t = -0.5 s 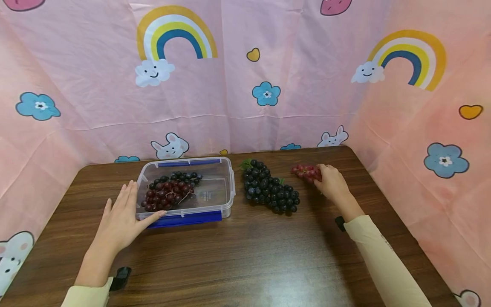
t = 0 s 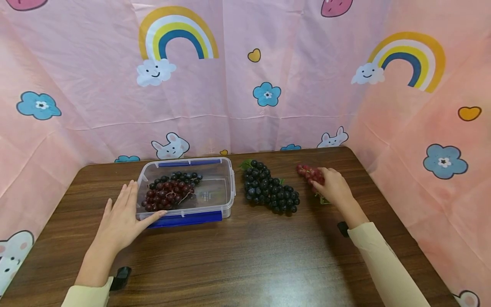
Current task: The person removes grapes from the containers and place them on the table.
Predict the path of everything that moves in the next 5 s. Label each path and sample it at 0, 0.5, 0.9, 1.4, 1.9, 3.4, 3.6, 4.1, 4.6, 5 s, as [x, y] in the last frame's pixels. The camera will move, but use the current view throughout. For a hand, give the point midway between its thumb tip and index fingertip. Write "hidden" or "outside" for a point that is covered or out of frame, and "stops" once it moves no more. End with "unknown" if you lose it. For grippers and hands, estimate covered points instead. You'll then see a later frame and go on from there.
right hand: [307, 176] [307, 184] [302, 191] [285, 197] [264, 197] [194, 190] [186, 192] [166, 195] [155, 197] [154, 199]

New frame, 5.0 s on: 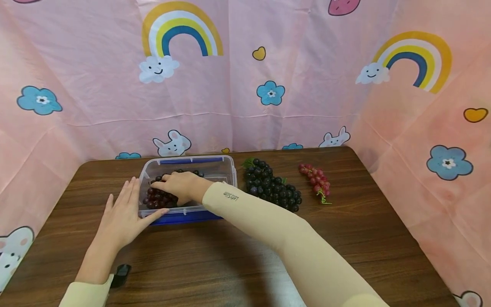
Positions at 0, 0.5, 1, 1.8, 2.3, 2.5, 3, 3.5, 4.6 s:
dark red grape bunch: [163, 197] [160, 198] [161, 196] [164, 189] [165, 184] [166, 182] [167, 179] [172, 169] [192, 173]
right hand: [156, 197] [152, 196] [155, 192] [162, 185] [163, 179] [164, 176] [163, 173] [168, 164] [189, 166]

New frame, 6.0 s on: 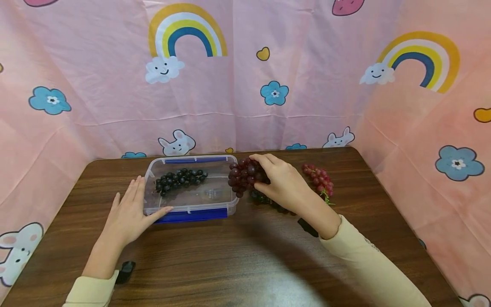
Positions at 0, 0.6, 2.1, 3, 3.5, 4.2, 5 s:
dark red grape bunch: [247, 176] [265, 181] [316, 197] [334, 207] [334, 212] [346, 218] [347, 218]
right hand: [244, 171] [263, 177] [313, 193] [331, 202] [332, 208] [347, 214] [343, 212]

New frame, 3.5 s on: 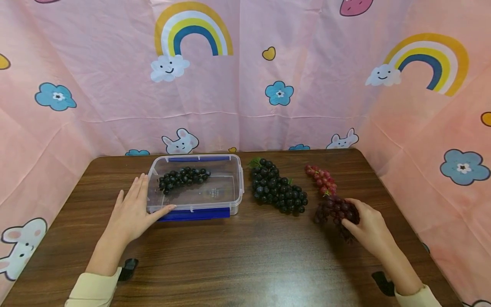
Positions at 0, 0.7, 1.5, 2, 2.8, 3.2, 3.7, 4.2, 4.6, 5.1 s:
dark red grape bunch: [338, 214] [349, 220] [351, 220] stops
right hand: [336, 210] [350, 216] [347, 213] [343, 220] [320, 229] [302, 227] [279, 217] [259, 204] [242, 194] [222, 182]

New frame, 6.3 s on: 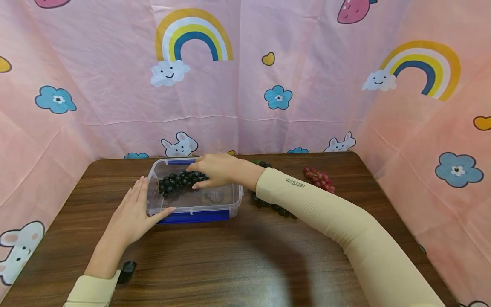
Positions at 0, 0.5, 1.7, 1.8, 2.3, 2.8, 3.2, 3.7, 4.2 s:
slim black grape bunch: [182, 181] [179, 182] [172, 184] [172, 184] [171, 186] [171, 187] [171, 185] [172, 178] [178, 174]
right hand: [182, 180] [175, 181] [166, 184] [166, 185] [164, 185] [165, 186] [165, 185] [164, 175] [168, 171]

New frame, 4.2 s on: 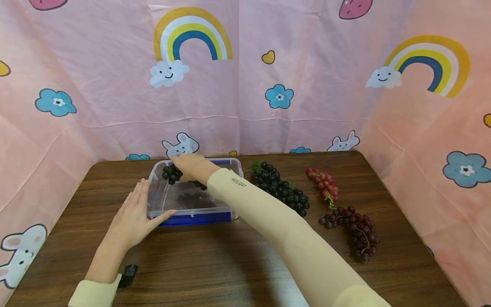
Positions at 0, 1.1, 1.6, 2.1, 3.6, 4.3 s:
slim black grape bunch: [178, 175] [202, 174] [214, 176] [232, 184] [273, 221] hidden
right hand: [168, 172] [188, 167] [203, 171] [221, 182] [262, 219] unknown

